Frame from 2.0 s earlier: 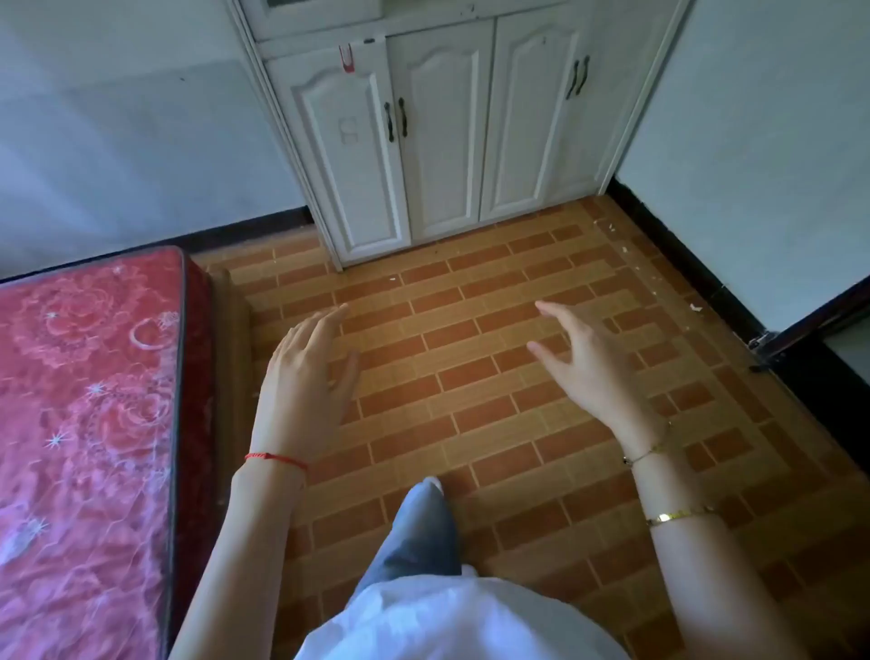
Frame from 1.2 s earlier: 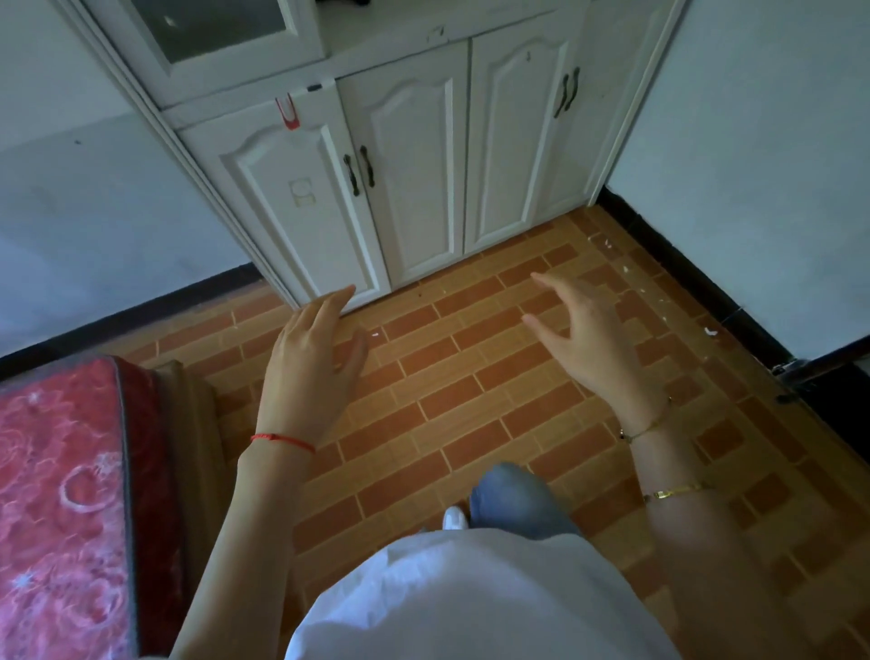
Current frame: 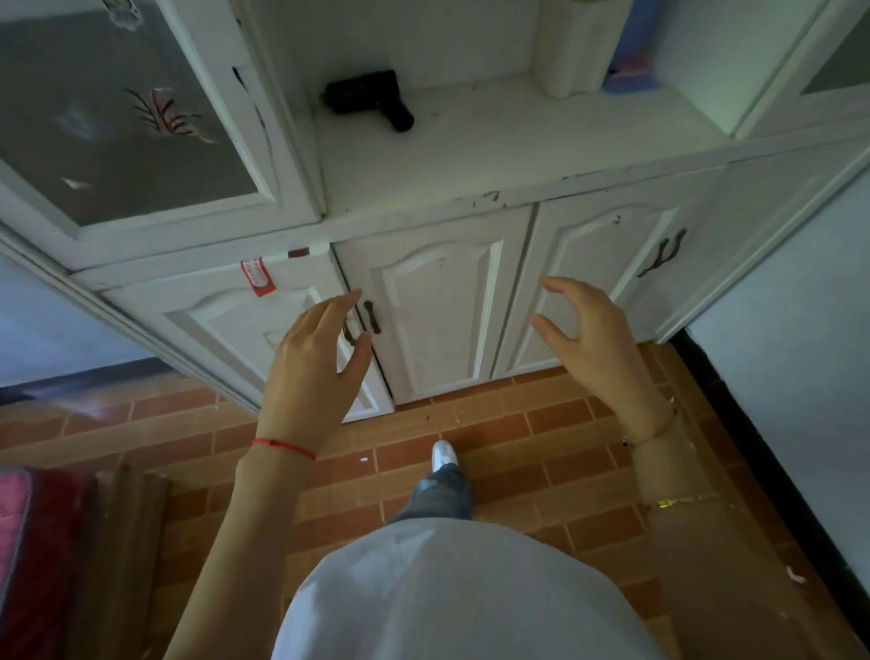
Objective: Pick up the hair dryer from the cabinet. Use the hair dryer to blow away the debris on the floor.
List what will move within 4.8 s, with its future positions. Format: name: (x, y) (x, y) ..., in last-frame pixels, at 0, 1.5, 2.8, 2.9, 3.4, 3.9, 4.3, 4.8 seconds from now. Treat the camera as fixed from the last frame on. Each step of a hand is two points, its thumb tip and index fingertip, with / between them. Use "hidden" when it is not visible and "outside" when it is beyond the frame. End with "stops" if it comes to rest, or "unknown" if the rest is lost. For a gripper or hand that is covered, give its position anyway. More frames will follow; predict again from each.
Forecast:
black handheld hair dryer: (371, 93) (371, 93) (399, 95) (406, 96) (446, 111) (536, 143) (664, 204) outside
left hand: (364, 337)/(356, 294) (353, 95)/(337, 71) (359, 103)/(345, 102) (364, 104)/(351, 101) (393, 114)/(395, 114) (478, 126)/(486, 126) (608, 173)/(618, 171) (821, 283)/(841, 287)
right hand: (533, 317)/(542, 279) (400, 86)/(408, 80) (416, 104)/(425, 97) (421, 107)/(433, 98) (458, 132)/(461, 125) (535, 171)/(529, 168) (651, 230)/(644, 223) outside/(858, 358)

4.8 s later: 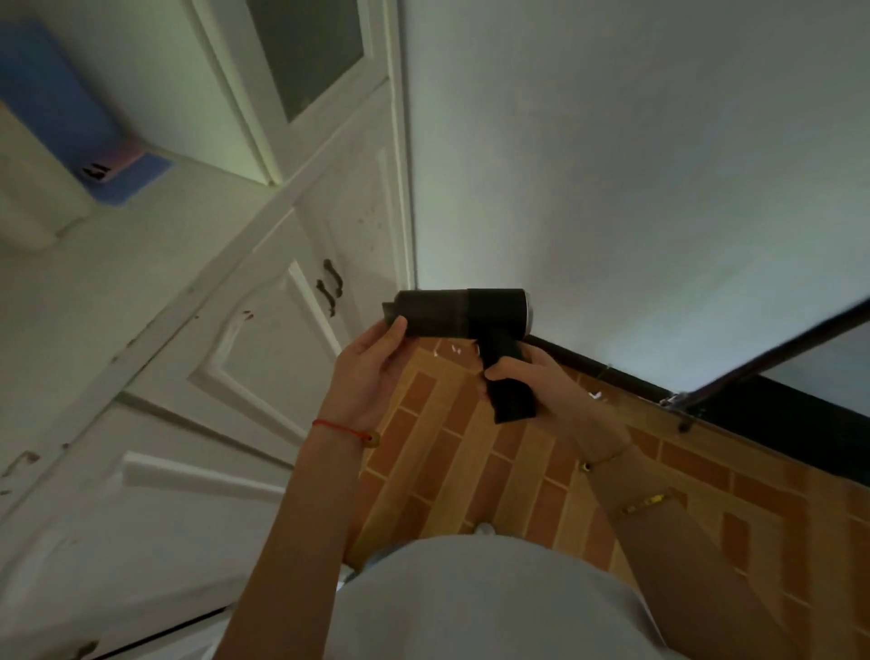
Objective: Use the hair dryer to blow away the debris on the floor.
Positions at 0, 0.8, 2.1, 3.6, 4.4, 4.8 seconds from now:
black handheld hair dryer: (474, 314) (529, 224) (474, 311) (448, 344) (451, 349) (456, 350)
left hand: (402, 326)/(418, 318) (473, 233)/(476, 236) (449, 316)/(451, 313) (432, 371)/(419, 360) (437, 372)/(420, 359) (442, 370)/(426, 356)
right hand: (480, 376)/(476, 357) (533, 238)/(520, 253) (472, 319)/(475, 323) (444, 350)/(450, 353) (447, 356)/(451, 352) (451, 356)/(455, 351)

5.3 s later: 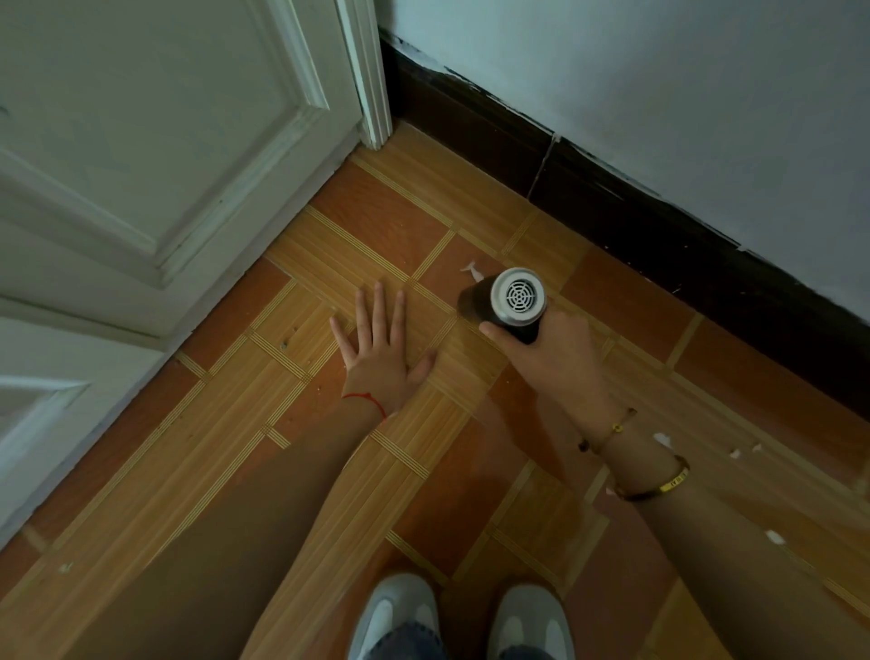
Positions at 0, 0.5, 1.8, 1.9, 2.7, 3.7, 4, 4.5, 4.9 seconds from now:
black handheld hair dryer: (507, 302) (519, 291) (440, 263) (443, 257) (428, 338) (494, 309) (514, 271) (475, 226) (422, 210)
left hand: (437, 346)/(397, 292) (437, 346)/(396, 290) (382, 344)/(342, 298) (383, 344)/(342, 297) (393, 369)/(354, 315) (437, 352)/(398, 294) (435, 352)/(396, 299) stops
right hand: (482, 326)/(503, 306) (493, 312)/(516, 290) (417, 287)/(446, 261) (418, 284)/(446, 252) (412, 368)/(436, 342) (473, 333)/(493, 314) (488, 291)/(514, 280) (446, 244)/(476, 233) (397, 232)/(427, 225)

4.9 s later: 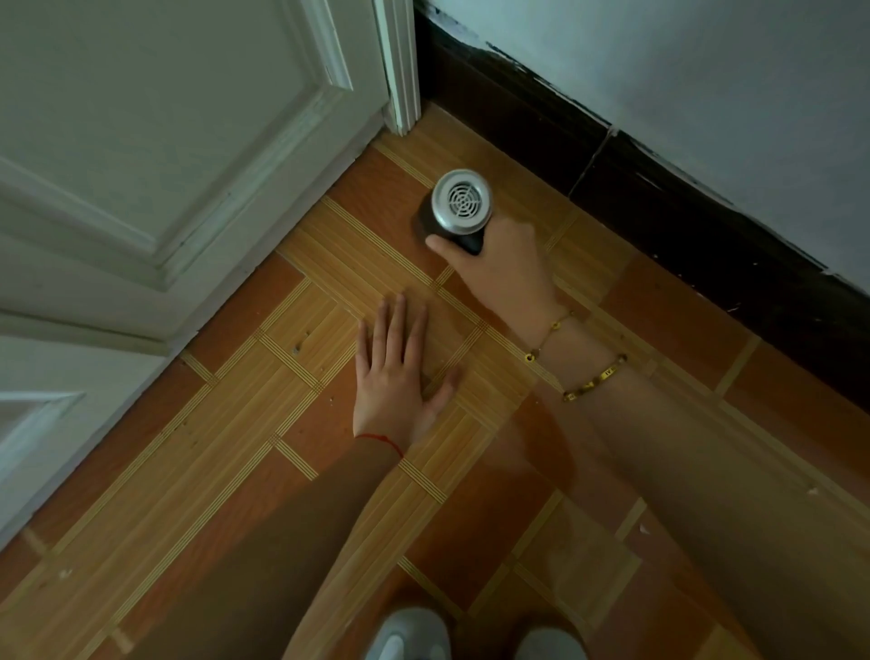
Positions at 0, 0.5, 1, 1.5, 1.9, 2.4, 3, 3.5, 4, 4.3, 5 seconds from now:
black handheld hair dryer: (454, 211) (392, 217) (452, 204) (554, 224) (535, 285) (561, 325) (511, 239) (427, 205) (359, 232) (473, 193) (585, 281)
left hand: (456, 366)/(416, 307) (454, 365)/(415, 306) (454, 366)/(414, 309) (457, 367)/(416, 310) (458, 369)/(419, 310) (459, 370)/(421, 311) (437, 374)/(409, 316) (436, 374)/(409, 315) (434, 374)/(406, 314) (436, 375)/(409, 315) (448, 374)/(412, 320)
right hand: (426, 236)/(458, 228) (375, 250)/(394, 230) (424, 227)/(452, 214) (521, 243)/(555, 234) (510, 314)/(529, 305) (533, 352)/(550, 324) (483, 267)/(506, 250) (402, 234)/(429, 218) (344, 267)/(362, 239) (446, 216)/(472, 210) (553, 302)/(580, 290)

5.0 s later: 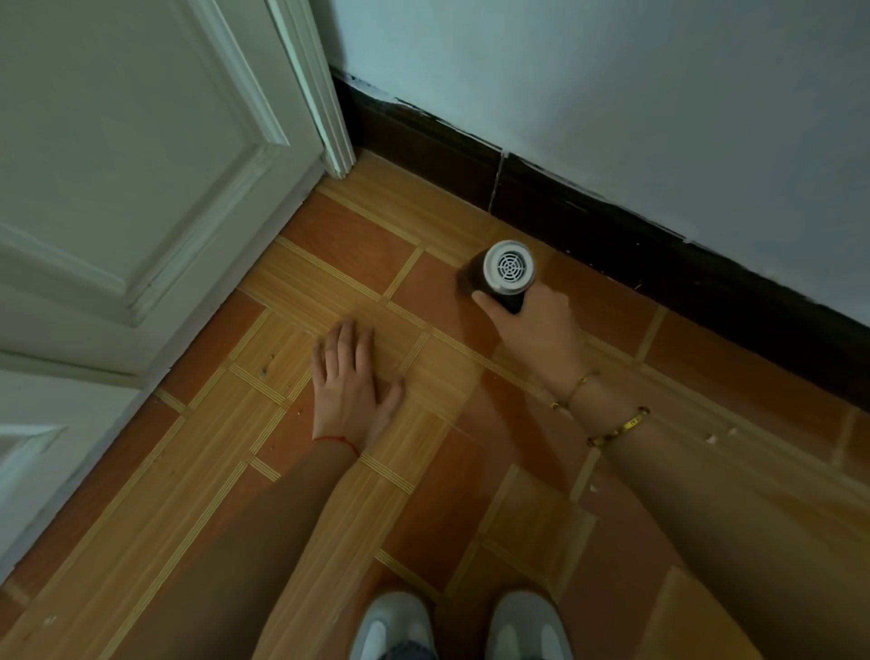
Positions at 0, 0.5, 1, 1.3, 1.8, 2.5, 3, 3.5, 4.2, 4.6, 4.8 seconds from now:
black handheld hair dryer: (500, 274) (541, 310) (611, 282) (595, 291) (594, 325) (599, 381) (597, 372) (589, 358) (581, 343) (555, 348) (554, 347)
left hand: (401, 373)/(365, 331) (488, 375)/(470, 325) stops
right hand: (475, 293)/(500, 282) (518, 328)/(543, 306) (583, 292)/(618, 275) (566, 305)/(592, 288) (574, 342)/(595, 321) (580, 399)/(593, 385) (576, 388)/(592, 373) (566, 376)/(575, 378) (558, 358)/(578, 372) (534, 365)/(551, 342) (534, 365)/(553, 342)

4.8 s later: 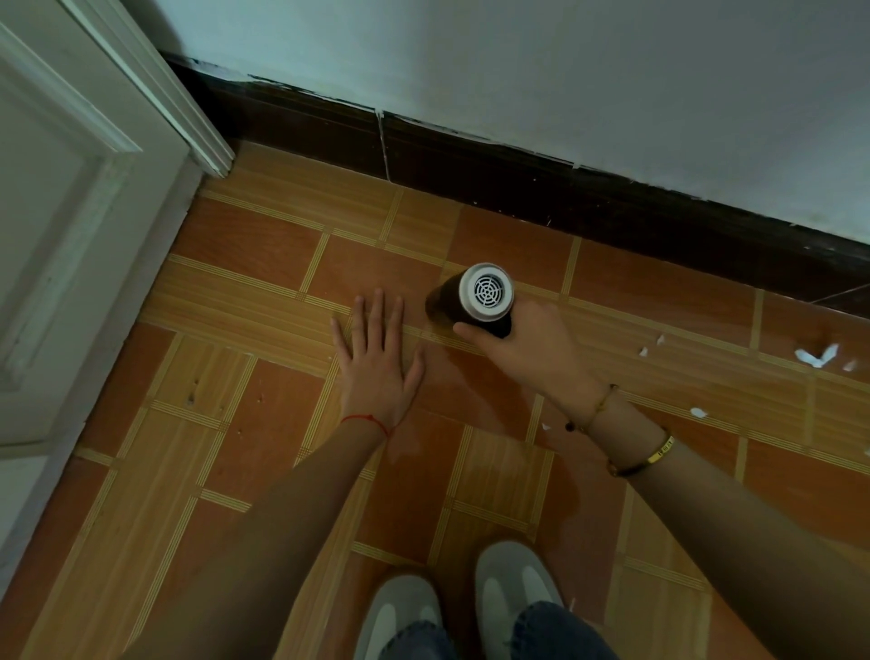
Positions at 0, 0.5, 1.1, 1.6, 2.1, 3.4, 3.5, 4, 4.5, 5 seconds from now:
black handheld hair dryer: (473, 299) (469, 285) (498, 319) (648, 329) (653, 375) (631, 421) (619, 435) (629, 416) (608, 412) (657, 392)
left hand: (420, 346)/(392, 300) (418, 348)/(391, 302) (419, 349)/(394, 306) (493, 376)/(493, 342) (524, 379)/(526, 334) (519, 374)/(523, 330) stops
right hand: (456, 322)/(473, 294) (449, 309)/(467, 286) (480, 343)/(496, 324) (620, 348)/(641, 331) (631, 393)/(656, 372) (616, 444)/(628, 411) (605, 462)/(612, 425) (613, 439)/(629, 395) (593, 436)/(605, 407) (635, 410)/(658, 387)

